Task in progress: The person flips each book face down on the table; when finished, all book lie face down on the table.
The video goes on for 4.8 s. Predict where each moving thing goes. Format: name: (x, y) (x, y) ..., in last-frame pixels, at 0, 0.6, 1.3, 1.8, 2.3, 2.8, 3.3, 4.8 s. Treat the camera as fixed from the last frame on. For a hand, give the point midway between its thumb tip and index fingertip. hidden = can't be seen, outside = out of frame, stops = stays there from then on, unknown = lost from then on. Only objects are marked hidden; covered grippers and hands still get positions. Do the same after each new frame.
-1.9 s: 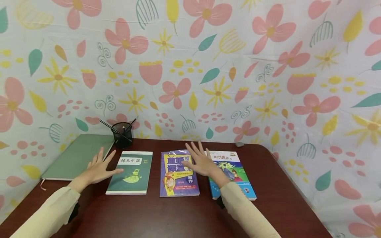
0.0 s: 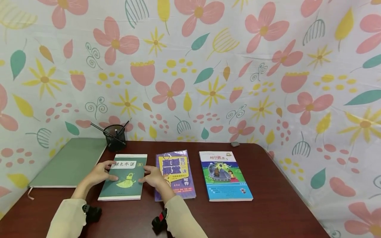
dark green book with white bands: (124, 177) (124, 177) (124, 175) (125, 171) (129, 168) (132, 165) (133, 160) (146, 157)
left hand: (123, 170) (119, 172) (122, 168) (119, 168) (122, 166) (129, 162) (136, 163) (149, 169)
right hand: (146, 174) (147, 176) (148, 175) (149, 174) (148, 172) (149, 168) (149, 155) (158, 142)

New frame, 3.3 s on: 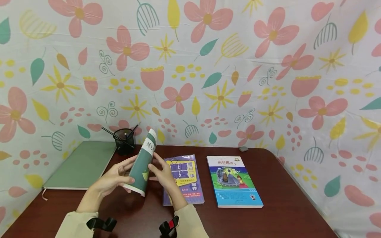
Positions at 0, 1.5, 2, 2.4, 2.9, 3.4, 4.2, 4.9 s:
dark green book with white bands: (142, 164) (155, 161) (155, 160) (157, 160) (156, 160) (157, 161) (153, 162) (149, 166)
left hand: (145, 167) (158, 173) (160, 172) (163, 172) (167, 170) (156, 163) (148, 158) (142, 156)
right hand: (157, 158) (166, 146) (168, 146) (171, 145) (177, 146) (177, 147) (176, 147) (174, 151)

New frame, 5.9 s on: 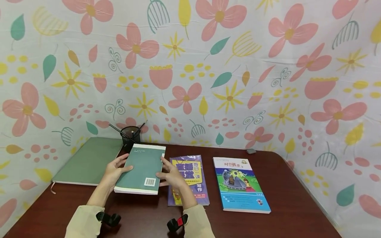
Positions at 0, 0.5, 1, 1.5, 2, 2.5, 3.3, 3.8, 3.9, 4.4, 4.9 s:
left hand: (137, 160) (134, 163) (133, 167) (134, 168) (134, 169) (133, 168) (158, 166) (181, 178) (180, 181) (180, 188) (180, 183)
right hand: (164, 165) (161, 171) (160, 173) (161, 174) (161, 174) (161, 173) (197, 156) (205, 163) stops

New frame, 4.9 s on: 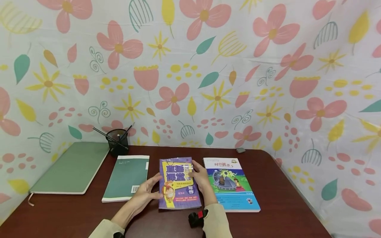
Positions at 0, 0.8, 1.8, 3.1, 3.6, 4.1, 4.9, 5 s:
purple and yellow book: (179, 182) (179, 181) (174, 172) (172, 167) (173, 157) (177, 161) stops
left hand: (169, 186) (172, 187) (167, 177) (165, 170) (169, 162) (177, 168) (180, 175) (180, 176)
right hand: (196, 167) (195, 164) (195, 155) (188, 153) (189, 150) (182, 147) (176, 143) (176, 143)

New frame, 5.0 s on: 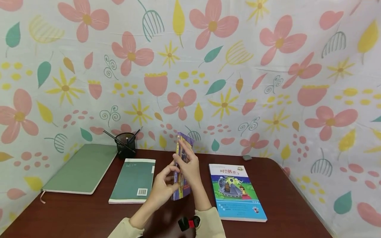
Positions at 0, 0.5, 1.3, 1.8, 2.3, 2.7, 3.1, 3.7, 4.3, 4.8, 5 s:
purple and yellow book: (183, 165) (180, 165) (178, 161) (182, 161) (181, 161) (183, 162) (183, 164) (182, 169) (181, 176) stops
left hand: (186, 179) (185, 181) (187, 172) (180, 169) (175, 165) (175, 165) (176, 166) (174, 170) (175, 176) (174, 179) (175, 179)
right hand: (182, 146) (184, 146) (193, 146) (198, 143) (201, 143) (206, 143) (207, 145) (204, 153) (202, 163) (202, 166) (202, 167)

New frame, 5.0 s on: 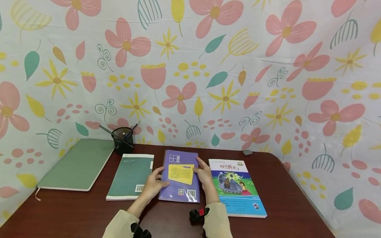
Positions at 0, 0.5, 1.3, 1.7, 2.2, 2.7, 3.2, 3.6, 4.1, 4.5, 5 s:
left hand: (173, 176) (173, 178) (173, 179) (174, 175) (209, 180) (224, 192) stops
right hand: (201, 162) (201, 164) (201, 165) (206, 159) (243, 158) (252, 165) (250, 170) stops

